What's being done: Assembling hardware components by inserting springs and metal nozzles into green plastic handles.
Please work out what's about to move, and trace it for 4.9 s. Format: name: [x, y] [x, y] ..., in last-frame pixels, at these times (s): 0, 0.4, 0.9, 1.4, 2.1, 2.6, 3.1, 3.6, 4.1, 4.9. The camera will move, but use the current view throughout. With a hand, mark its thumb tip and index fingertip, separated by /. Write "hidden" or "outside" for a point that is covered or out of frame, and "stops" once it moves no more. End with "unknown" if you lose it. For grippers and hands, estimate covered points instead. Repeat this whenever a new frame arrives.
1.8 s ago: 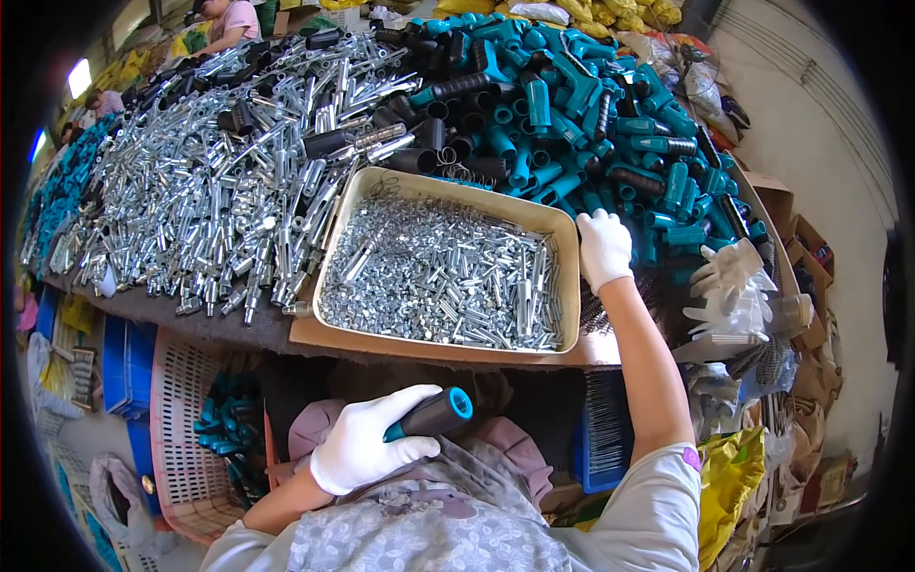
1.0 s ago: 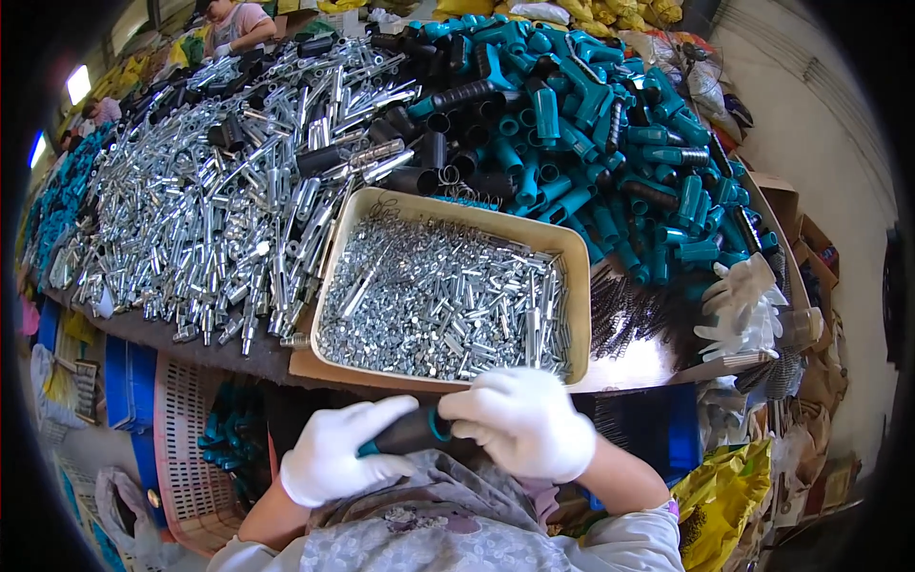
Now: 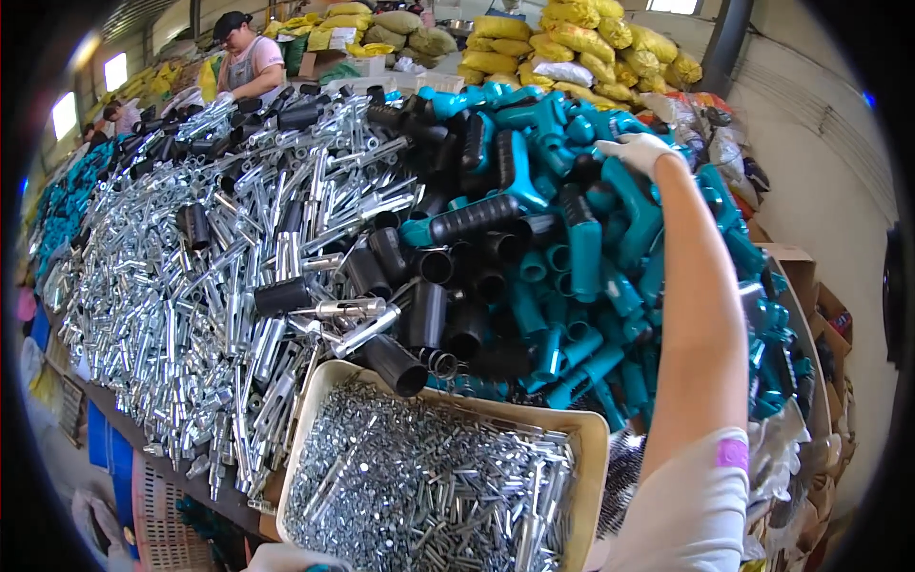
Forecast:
black and teal cylindrical barrel: [323, 568] outside outside outside outside outside outside outside outside outside
long dark coil spring: [369, 569] [336, 568] outside outside outside outside hidden hidden hidden hidden
teal pistol-grip handle with black pad: [635, 212] [639, 244] [621, 433] stops
left hand: outside outside/[345, 560] outside outside outside outside outside outside outside outside
right hand: [597, 145]/[621, 147] [604, 182]/[609, 187] [653, 215]/[642, 210] outside [642, 549]/[644, 536] outside outside outside outside outside

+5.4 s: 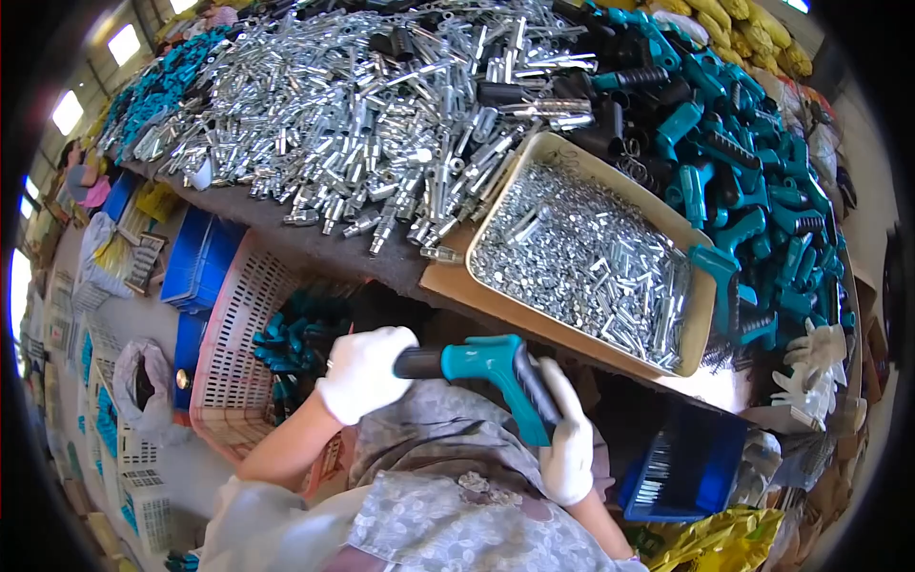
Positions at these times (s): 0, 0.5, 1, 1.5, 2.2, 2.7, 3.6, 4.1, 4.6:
black and teal cylindrical barrel: [420, 363] [459, 382] [505, 403] [508, 416] [523, 433] [520, 434] [507, 386] hidden hidden
teal pistol-grip handle with black pad: [508, 366] [456, 439] [525, 465] [602, 441] [597, 445] [605, 449] [469, 394] [481, 408] [500, 403]
short metal nozzle: [442, 255] [442, 255] [438, 263] [439, 384] [457, 390] [456, 398] hidden hidden hidden
left hand: [423, 382]/[416, 367] [468, 397]/[475, 387] [441, 277]/[448, 258] [445, 367]/[447, 371] [449, 414]/[466, 363] [444, 415]/[464, 411] [433, 429]/[451, 384] [475, 429]/[481, 396] [499, 419]/[499, 392]
right hand: [569, 403]/[540, 369] [461, 426]/[449, 406] [488, 423]/[490, 369] [485, 429]/[486, 384] [488, 440]/[489, 405] [489, 439]/[494, 404] [536, 354]/[523, 357] [483, 368]/[483, 366] [486, 365]/[489, 360]

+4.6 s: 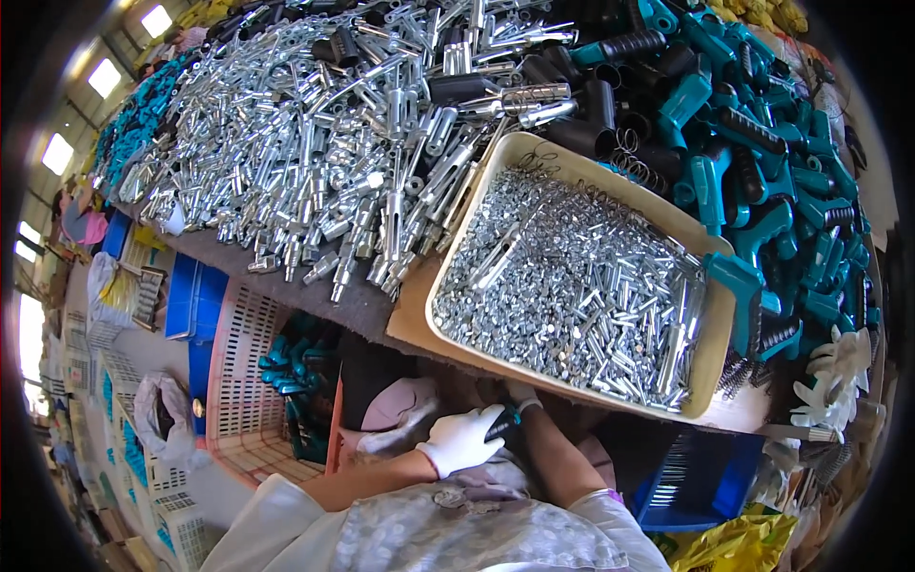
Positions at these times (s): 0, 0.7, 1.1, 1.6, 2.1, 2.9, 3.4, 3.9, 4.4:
teal pistol-grip handle with black pad: [500, 425] [496, 424] [483, 405] [241, 411] [323, 446] hidden hidden hidden hidden
metal plunger rod: hidden hidden hidden hidden hidden [397, 193] [363, 322] [314, 328] [435, 411]
metal tube sleeve: hidden hidden hidden hidden hidden hidden [329, 112] [337, 112] [487, 417]
left hand: [502, 439]/[501, 409] [504, 428]/[498, 413] [482, 431]/[483, 393] [254, 428]/[241, 408] [341, 413]/[344, 408] [402, 224]/[387, 200] [338, 349]/[375, 288] [300, 310]/[335, 301] [459, 415]/[470, 389]
right hand: [495, 366]/[498, 360] [497, 388]/[499, 384] [533, 368]/[527, 359] [535, 392]/[527, 389] [521, 407]/[513, 405] [376, 152]/[375, 152] [340, 133]/[350, 131] [351, 98]/[366, 96] [492, 442]/[503, 385]

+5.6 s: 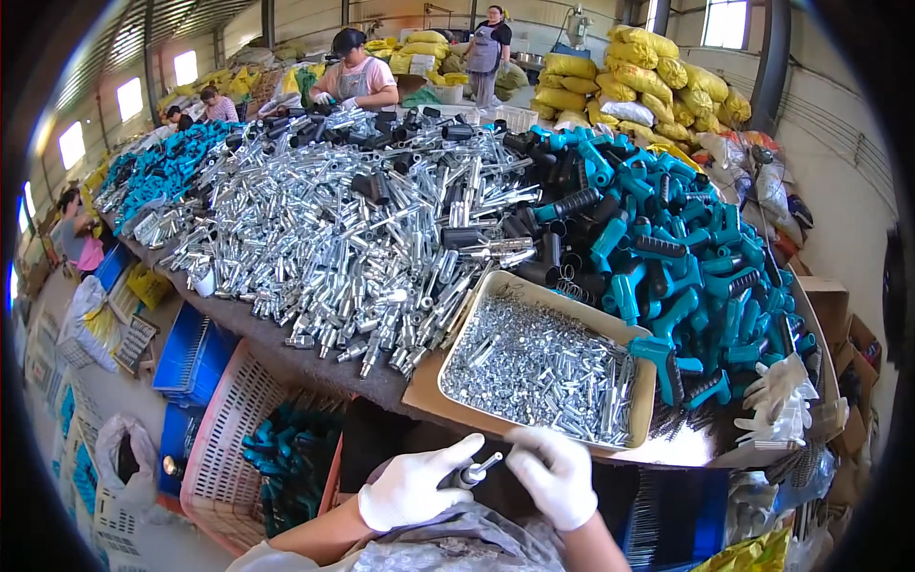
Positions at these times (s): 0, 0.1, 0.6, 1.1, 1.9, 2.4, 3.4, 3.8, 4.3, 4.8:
metal plunger rod: [486, 463] [480, 464] [437, 479] [437, 447] [435, 429] [519, 381] hidden hidden [507, 390] [507, 390]
metal tube sleeve: [470, 476] [467, 481] [428, 482] [469, 476] [491, 450] [543, 368] hidden hidden [539, 373] [539, 373]
tangle of small wire springs: [510, 297] [510, 297] [502, 313] [615, 328] [615, 331] [622, 336] [597, 334] [583, 340] [547, 321] [528, 323]
left hand: [468, 496]/[477, 439] [465, 506]/[473, 445] [450, 500]/[445, 437] [444, 459]/[447, 416] [440, 438]/[431, 417] [516, 393]/[523, 376] [577, 321]/[580, 321] [590, 359]/[576, 318] [564, 312]/[548, 326] [522, 292]/[515, 318]
right hand: [515, 459]/[512, 440] [536, 422]/[536, 407] [512, 337]/[508, 330] [640, 337]/[642, 318] [630, 350]/[639, 330] [646, 344]/[646, 329] [624, 344]/[602, 339] [611, 353]/[591, 350] [602, 382]/[603, 354] [613, 385]/[613, 371]

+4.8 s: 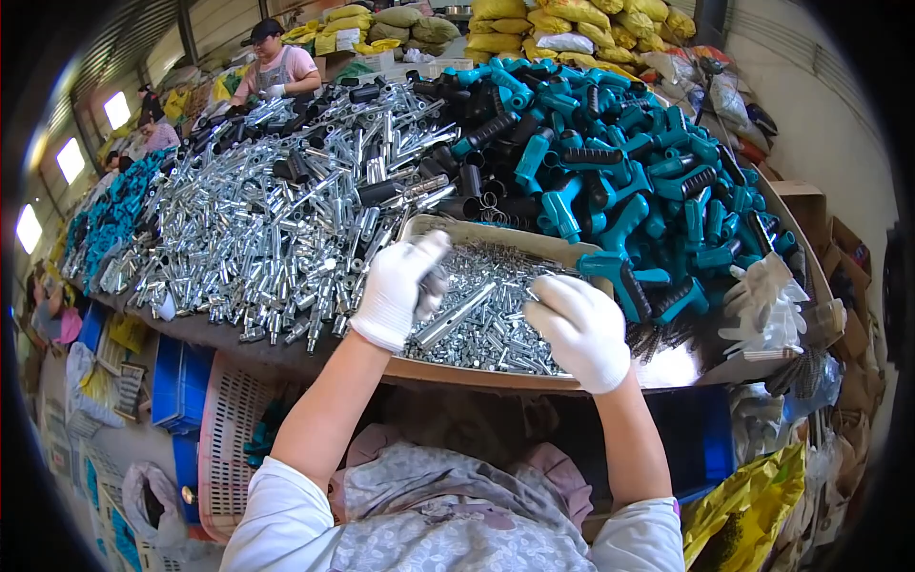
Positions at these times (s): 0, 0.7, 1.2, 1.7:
tangle of small wire springs: [450, 260] [495, 266] [524, 267] [490, 254]
left hand: [435, 230]/[437, 258] [474, 271]/[468, 268] [522, 288]/[501, 248] [499, 270]/[492, 248]
right hand: [553, 308]/[545, 292] [527, 285]/[519, 274] [559, 290]/[558, 270] [596, 273]/[593, 262]

